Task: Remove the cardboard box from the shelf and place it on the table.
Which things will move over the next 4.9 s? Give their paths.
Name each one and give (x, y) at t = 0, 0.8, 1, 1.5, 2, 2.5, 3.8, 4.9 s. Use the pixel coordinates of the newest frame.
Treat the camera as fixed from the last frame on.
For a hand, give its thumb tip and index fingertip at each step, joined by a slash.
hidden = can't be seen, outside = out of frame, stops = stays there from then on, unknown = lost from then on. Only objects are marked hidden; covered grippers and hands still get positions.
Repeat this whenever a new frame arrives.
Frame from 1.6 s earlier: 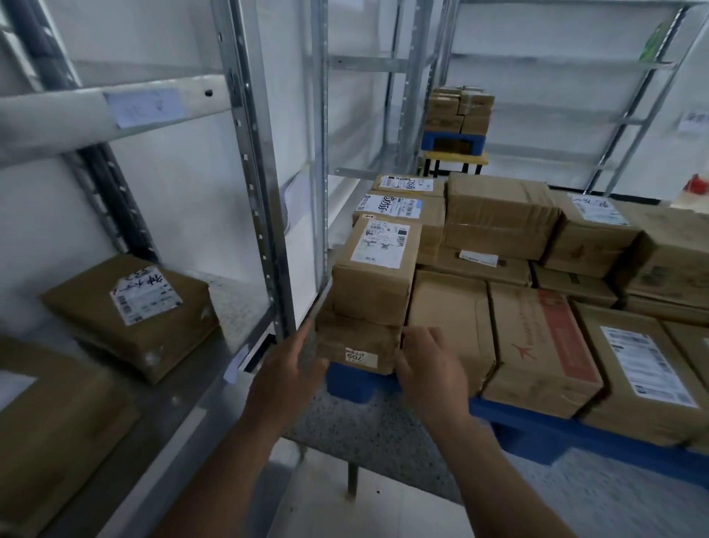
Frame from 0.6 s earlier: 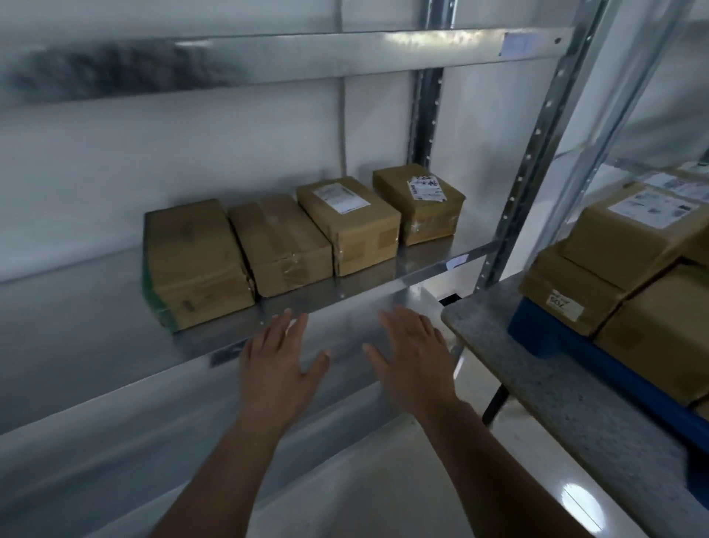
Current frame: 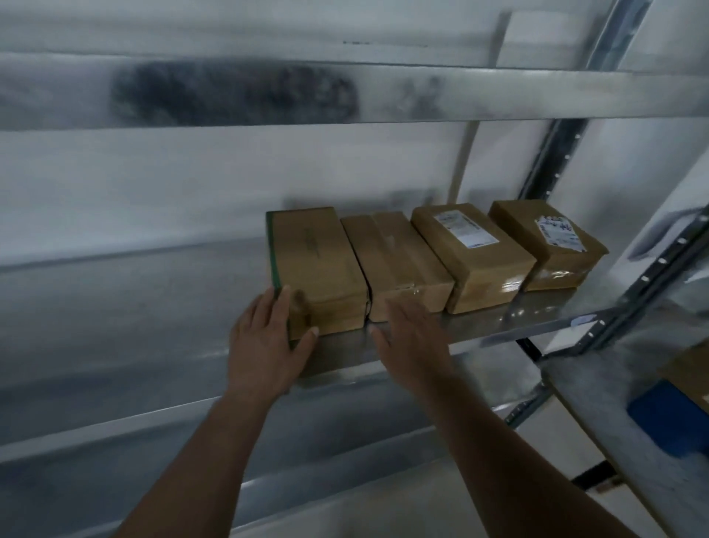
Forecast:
cardboard box with green stripe: (316, 270) (299, 290) (297, 292) (301, 286) (439, 318) outside outside outside
left hand: (314, 326)/(282, 290) (253, 289)/(241, 274) (248, 302)/(224, 279) (251, 362)/(243, 305) (392, 423)/(392, 349) outside outside outside
right hand: (374, 321)/(381, 298) (321, 294)/(333, 277) (318, 302)/(344, 277) (321, 349)/(351, 295) (509, 435)/(521, 361) outside outside outside

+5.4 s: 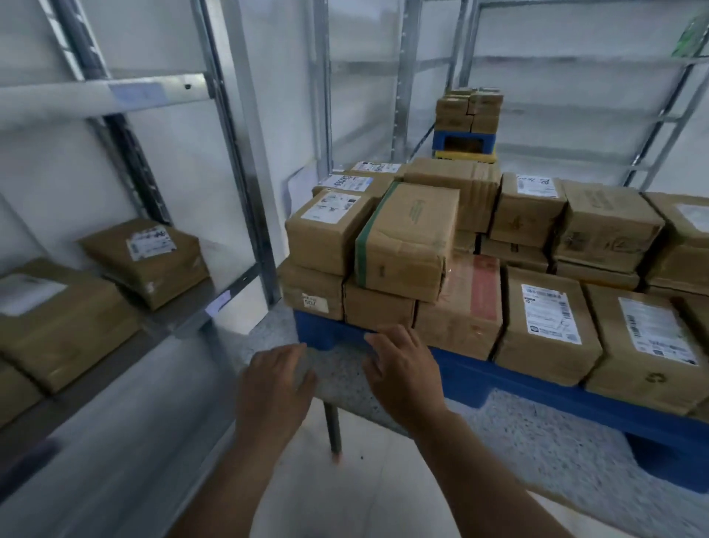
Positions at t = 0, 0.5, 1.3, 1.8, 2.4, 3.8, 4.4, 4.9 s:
cardboard box with clear tape seam: (16, 390) (16, 390) (16, 390) outside outside (339, 273) (543, 214) (511, 243)
left hand: (313, 371)/(299, 357) (145, 488)/(124, 470) outside outside outside (307, 369)/(275, 307) (496, 260)/(469, 213) (478, 248)/(465, 222)
right hand: (367, 360)/(367, 342) (202, 442)/(205, 383) outside outside outside (389, 356)/(413, 296) (577, 283)/(611, 249) (546, 270)/(559, 255)

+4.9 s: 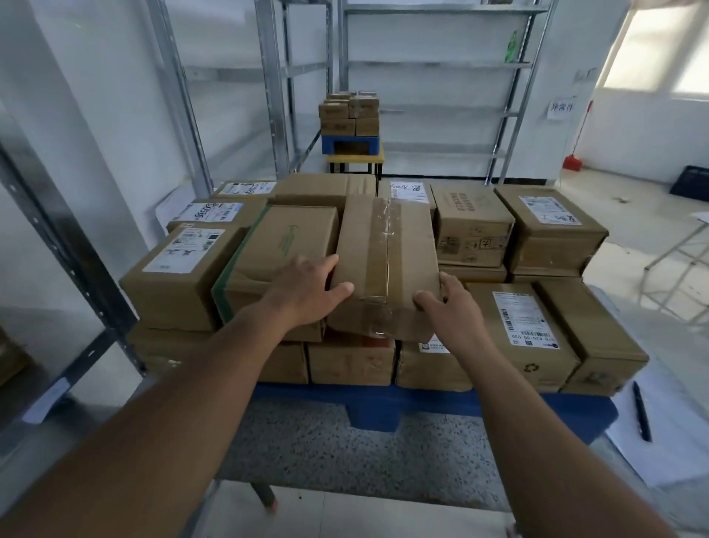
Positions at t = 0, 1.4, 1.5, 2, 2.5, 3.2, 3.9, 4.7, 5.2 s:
cardboard box with clear tape seam: (385, 266) (378, 286) stops
cardboard box with printed shipping label: outside outside outside outside outside outside outside (140, 349) (443, 249)
left hand: (351, 281)/(336, 251) (225, 459)/(210, 443) (178, 508)/(168, 474) outside outside outside outside (67, 489)/(7, 433) (406, 339)/(406, 301)
right hand: (420, 292)/(431, 272) (305, 422)/(301, 397) (274, 457)/(272, 416) outside/(64, 531) outside outside outside (227, 406)/(240, 334) (527, 325)/(543, 267)

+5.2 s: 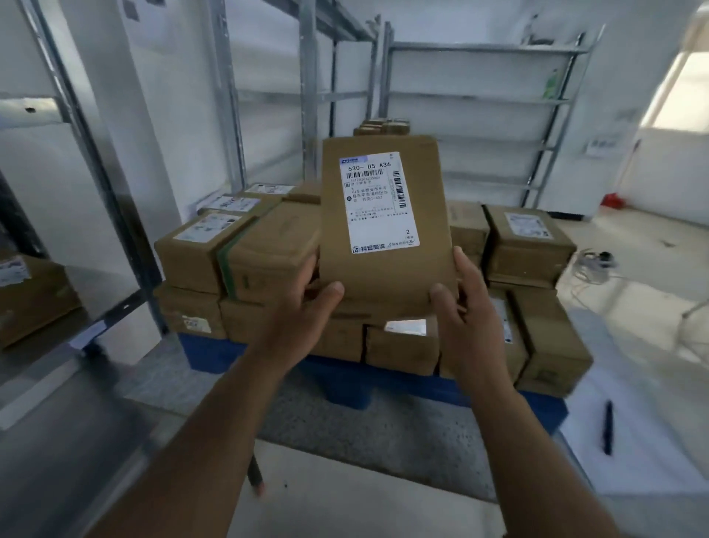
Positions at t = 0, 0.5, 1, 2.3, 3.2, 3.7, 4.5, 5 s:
cardboard box with printed shipping label: (387, 227) (466, 250) (449, 277) (444, 279) stops
cardboard box with handwritten torn label: (31, 297) (31, 297) (31, 297) (31, 297) (31, 297) (31, 297) (10, 291) (15, 298)
left hand: (338, 282)/(338, 251) (429, 256)/(427, 237) (419, 269)/(406, 254) (410, 274)/(396, 259) (174, 377)/(154, 361) outside outside outside
right hand: (435, 284)/(456, 244) (513, 276)/(531, 252) (490, 288)/(505, 276) (465, 288)/(468, 273) (219, 346)/(228, 336) (63, 324)/(75, 313) (38, 264)/(52, 259) (50, 277)/(58, 274)

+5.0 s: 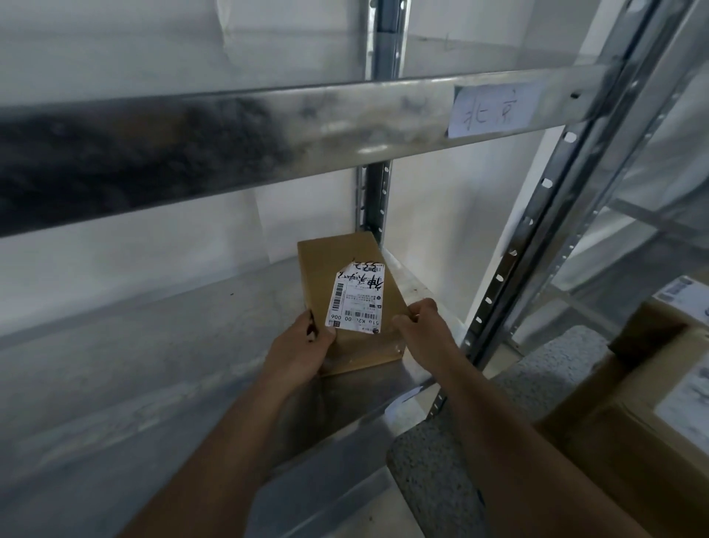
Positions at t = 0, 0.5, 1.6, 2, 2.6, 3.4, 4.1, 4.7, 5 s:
cardboard box with handwritten torn label: (352, 302) (347, 316) hidden hidden hidden hidden hidden hidden hidden
left hand: (334, 320)/(322, 303) (317, 376)/(311, 329) unknown
right hand: (399, 317)/(406, 313) (392, 376)/(405, 333) unknown

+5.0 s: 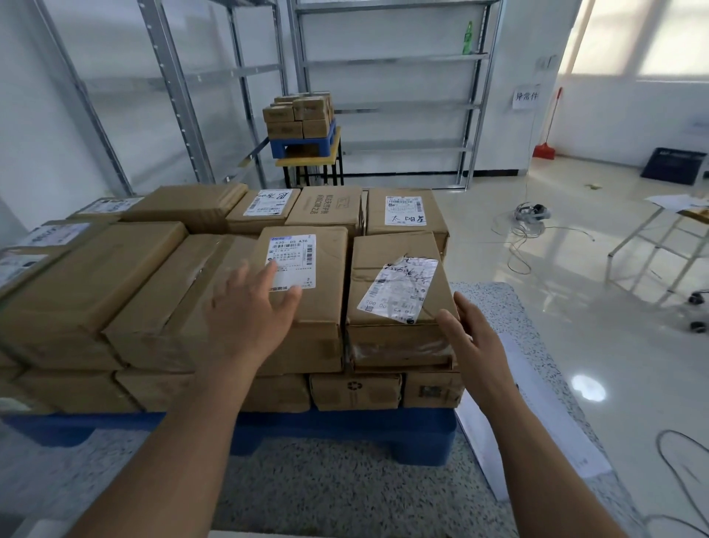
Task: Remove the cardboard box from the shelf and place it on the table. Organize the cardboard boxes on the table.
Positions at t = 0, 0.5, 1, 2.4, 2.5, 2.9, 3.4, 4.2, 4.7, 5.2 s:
cardboard box with green stripe: (91, 293) (91, 293) (91, 293) (91, 293) (90, 290) (85, 293) (88, 293) (48, 291) stops
cardboard box with clear tape seam: (177, 300) (177, 300) (177, 300) (175, 301) (175, 300) (177, 302) (177, 303) (162, 302) stops
cardboard box with printed shipping label: (297, 297) (308, 295) stops
cardboard box with handwritten torn label: (400, 297) (414, 296) stops
narrow cardboard box with white label: (17, 275) (17, 275) (17, 275) (17, 275) (17, 275) (17, 275) (17, 275) outside outside outside
left hand: (296, 281)/(272, 257) (304, 292)/(279, 267) (294, 280)/(269, 253) (118, 294)/(111, 264) (110, 293)/(96, 263) (84, 304)/(93, 274) (99, 304)/(101, 273) outside outside outside
right hand: (437, 311)/(450, 289) (455, 306)/(452, 285) (459, 281)/(478, 257) (183, 329)/(202, 299) (179, 330)/(202, 299) (182, 333)/(200, 304) (181, 332)/(200, 304) outside outside outside/(11, 283)

